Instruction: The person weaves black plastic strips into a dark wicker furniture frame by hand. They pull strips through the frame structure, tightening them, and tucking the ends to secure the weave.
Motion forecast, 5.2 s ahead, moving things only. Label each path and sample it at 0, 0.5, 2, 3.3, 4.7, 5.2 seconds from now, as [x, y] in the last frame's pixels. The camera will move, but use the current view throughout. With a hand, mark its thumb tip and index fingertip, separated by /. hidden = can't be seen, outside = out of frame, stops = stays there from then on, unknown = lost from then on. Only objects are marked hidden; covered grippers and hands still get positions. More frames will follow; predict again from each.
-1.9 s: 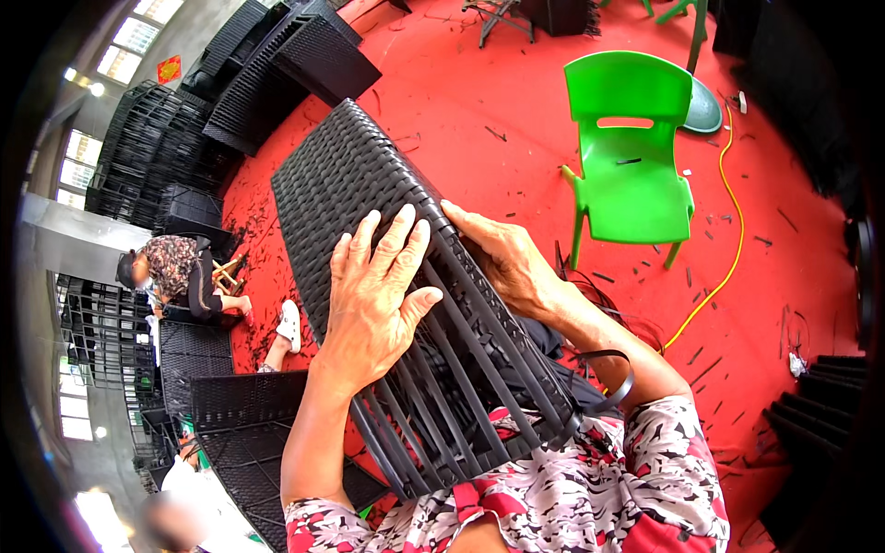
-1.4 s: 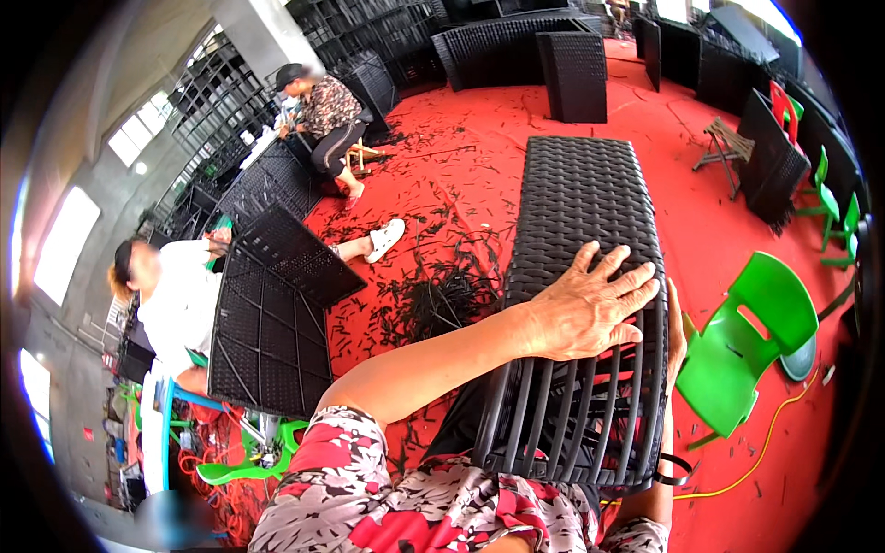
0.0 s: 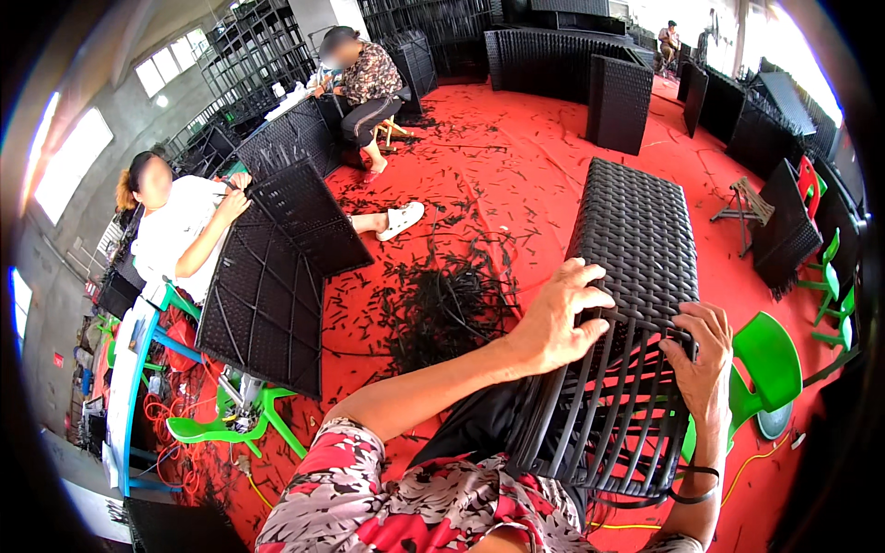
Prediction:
black wicker furniture frame: [622, 325] [619, 325] [606, 309] [673, 374] [661, 371] [661, 371]
black plastic weaving strip: hidden hidden hidden [681, 343] [747, 499] [749, 355]
left hand: [602, 325]/[609, 303] [587, 305]/[594, 293] [568, 323]/[568, 286] [517, 297]/[518, 255] [726, 478]/[737, 442] [717, 182]/[730, 212]
right hand: [670, 343]/[682, 325] [653, 328]/[664, 317] [657, 333]/[665, 320] [671, 349]/[666, 345] [816, 473]/[818, 460] [740, 470]/[754, 451]

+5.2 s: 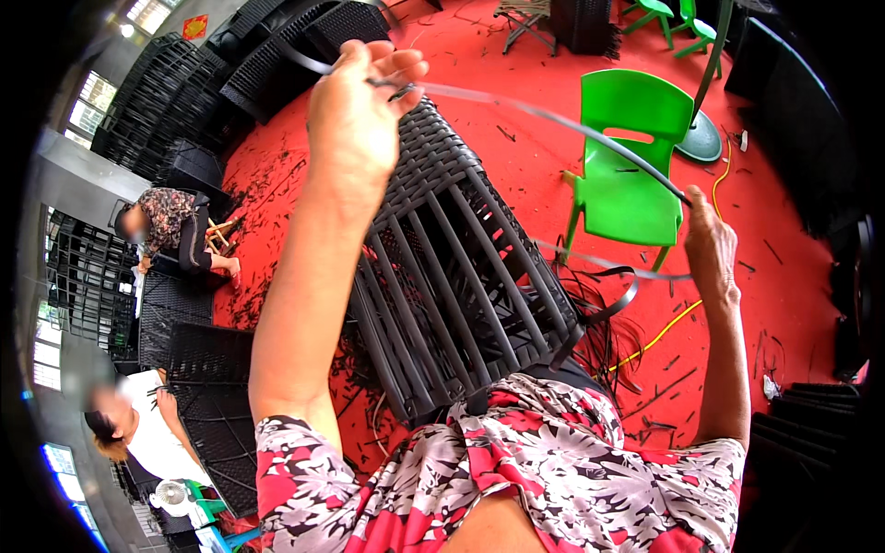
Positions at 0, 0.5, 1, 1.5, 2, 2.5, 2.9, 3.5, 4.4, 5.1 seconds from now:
black wicker furniture frame: [442, 256] [442, 256] [442, 256] [442, 256] [442, 256] [430, 236] [430, 240] [428, 242] [428, 242] [443, 233]
black plastic weaving strip: [567, 122] [527, 191] [470, 164] [432, 156] [407, 164] [488, 186] [484, 201] [444, 185] [418, 201] [401, 243]
left hand: [352, 46]/[391, 49] [530, 151]/[562, 159] [426, 134]/[441, 122] [313, 158]/[353, 156] [489, 161]/[494, 160] [445, 227]/[445, 214] [463, 227]/[457, 217] [425, 197]/[428, 190] [407, 219]/[409, 219] [399, 260]/[397, 255]
right hand: [693, 214]/[690, 187] [559, 153]/[538, 130] [517, 157]/[516, 149] [570, 160]/[564, 155] [444, 154]/[446, 152] [519, 168]/[514, 169] [510, 198]/[506, 199] [457, 193]/[455, 185] [426, 202]/[416, 195] [417, 247]/[413, 242]

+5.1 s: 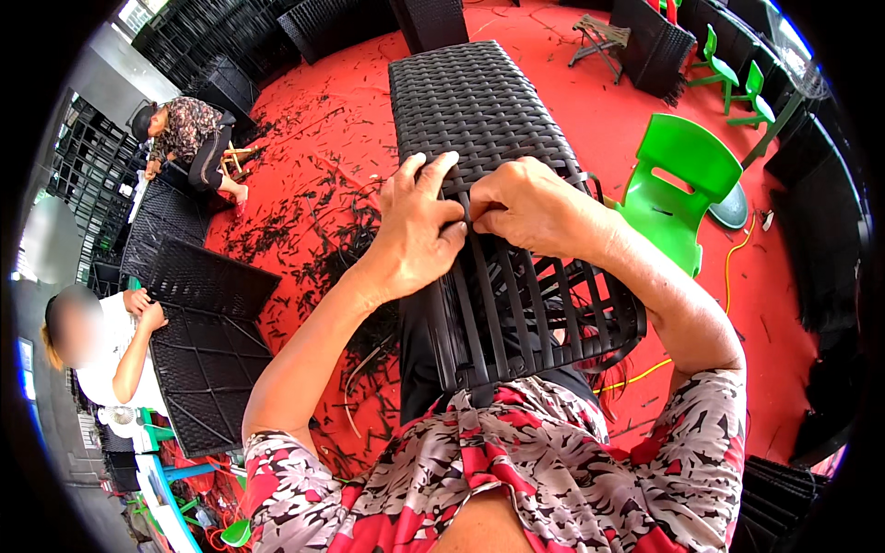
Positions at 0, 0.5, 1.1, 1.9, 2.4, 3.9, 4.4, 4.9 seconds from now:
black plastic weaving strip: [467, 210] [429, 176] [451, 228] [454, 247] [430, 246] [424, 254] [491, 289] [520, 240]
left hand: [458, 227]/[456, 222] [399, 175]/[398, 177] [436, 243]/[414, 249] [453, 265]/[421, 284] [422, 243]/[419, 257] [441, 260]/[438, 255] [290, 369]/[280, 369] [443, 288]/[436, 273]
right hand: [487, 218]/[482, 213] [461, 182]/[462, 189] [472, 222]/[474, 217] [478, 245]/[481, 239] [441, 240]/[441, 228] [414, 240]/[409, 213] [616, 184]/[612, 148] [634, 258]/[638, 262]

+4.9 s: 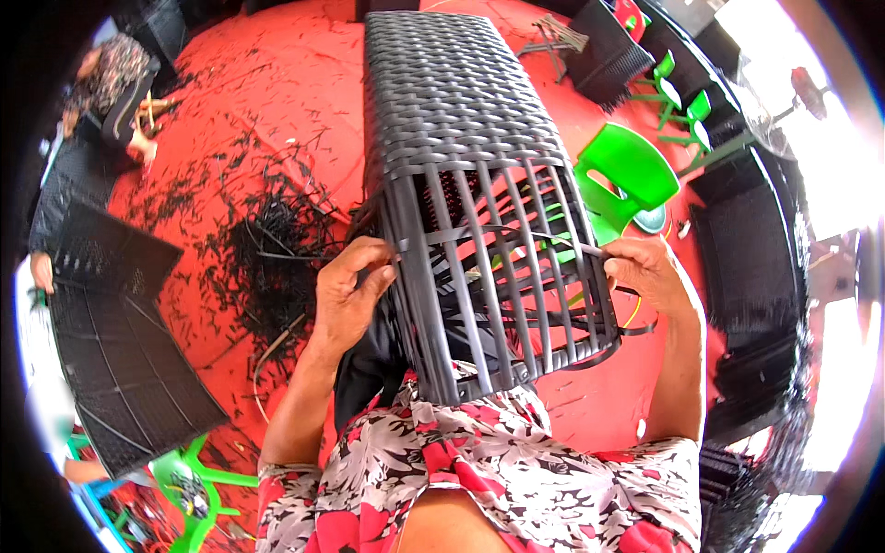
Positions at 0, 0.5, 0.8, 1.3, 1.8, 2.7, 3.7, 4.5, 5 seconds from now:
black plastic weaving strip: [491, 231] [472, 223] [448, 220] [393, 217] [391, 224] [382, 228] [471, 196] [457, 187] [447, 198]
left hand: [395, 276]/[390, 258] [333, 209]/[334, 210] [337, 230]/[336, 221] [357, 220]/[368, 231] [368, 214]/[383, 248] [341, 246]/[334, 249] [359, 233]/[357, 226] [322, 216]/[326, 210] [329, 228]/[330, 232]
right hand: [604, 262]/[602, 265] [598, 225]/[605, 226] [576, 185]/[571, 162] [444, 221]/[449, 214] [461, 220]/[463, 210] [450, 218]/[455, 203] [580, 203]/[566, 194] [552, 178]/[554, 176] [536, 191]/[545, 177]

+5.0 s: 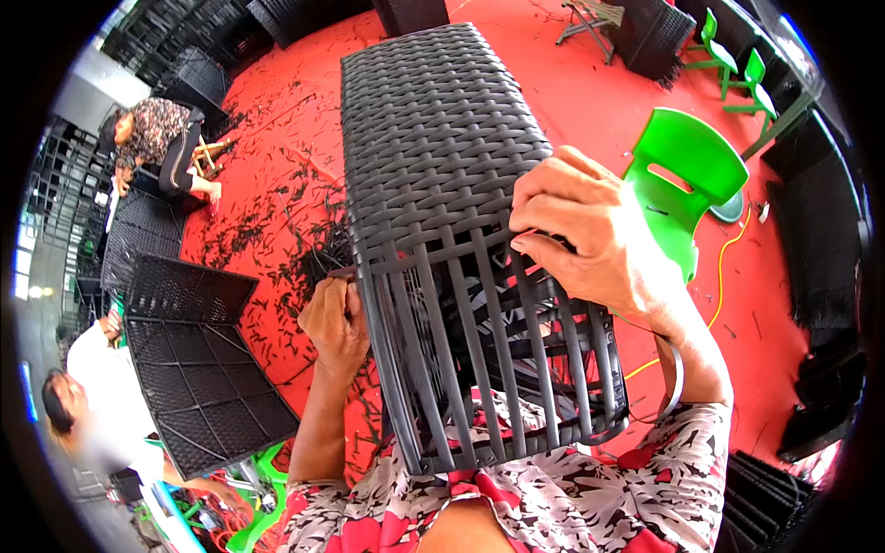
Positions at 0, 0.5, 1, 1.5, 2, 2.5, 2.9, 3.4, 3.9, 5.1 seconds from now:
black wicker furniture frame: [463, 249] [469, 243] [446, 238] [469, 248] [507, 245] [510, 243] [499, 247] [488, 248] [481, 251] [475, 264]
black plastic weaving strip: [442, 254] [430, 251] [387, 256] hidden hidden hidden hidden hidden hidden hidden
black plastic weaving strip: hidden hidden hidden hidden hidden hidden hidden hidden [533, 201] [639, 134]
left hand: [348, 286]/[348, 291] [372, 275]/[367, 291] [374, 266]/[368, 285] [323, 284]/[300, 244] [546, 319]/[517, 160] [544, 316]/[513, 160] [529, 249]/[513, 162] [517, 236]/[513, 173] [514, 236]/[515, 177] [590, 114]/[586, 120]
right hand: [530, 241]/[536, 225] [490, 248]/[493, 234] [418, 244]/[411, 241] [626, 170]/[614, 157] [619, 249]/[552, 171] [606, 247]/[534, 172] [524, 244]/[497, 230] [518, 220]/[501, 209] [520, 224]/[511, 214] [581, 224]/[548, 209]

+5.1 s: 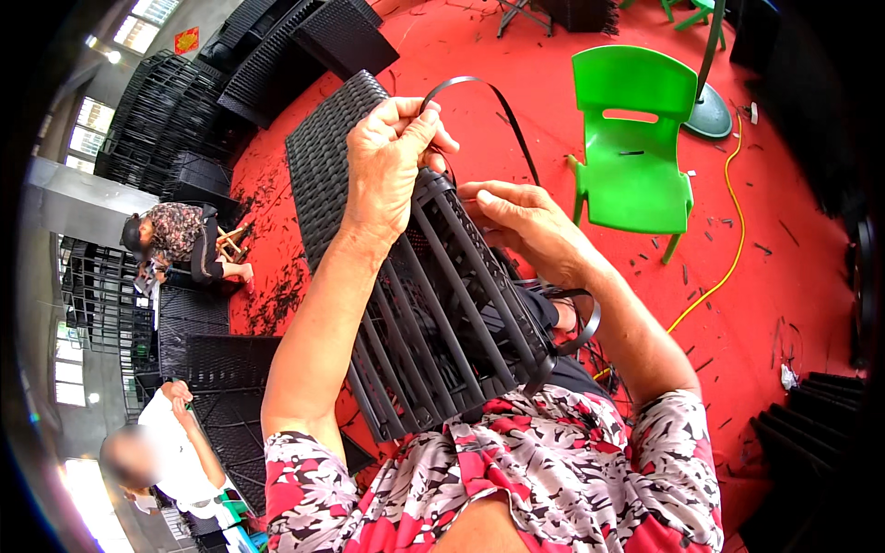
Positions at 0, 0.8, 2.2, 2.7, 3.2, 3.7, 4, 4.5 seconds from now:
black plastic weaving strip: [495, 91] [430, 109] [500, 61] [480, 97] [417, 101] [461, 100] [458, 153] [475, 172]
left hand: [433, 102]/[438, 108] [409, 160]/[418, 164] [477, 104]/[509, 146] [226, 145]/[258, 134] [395, 50]/[445, 93] [451, 128]/[453, 110] [423, 181]/[398, 135] [387, 191]/[391, 203]
right hand: [480, 190]/[461, 191] [458, 183]/[450, 170] [546, 258]/[539, 243] [687, 153]/[671, 134] [422, 67]/[407, 41] [361, 26]/[345, 27] [503, 142]/[501, 139] [572, 152]/[568, 153]

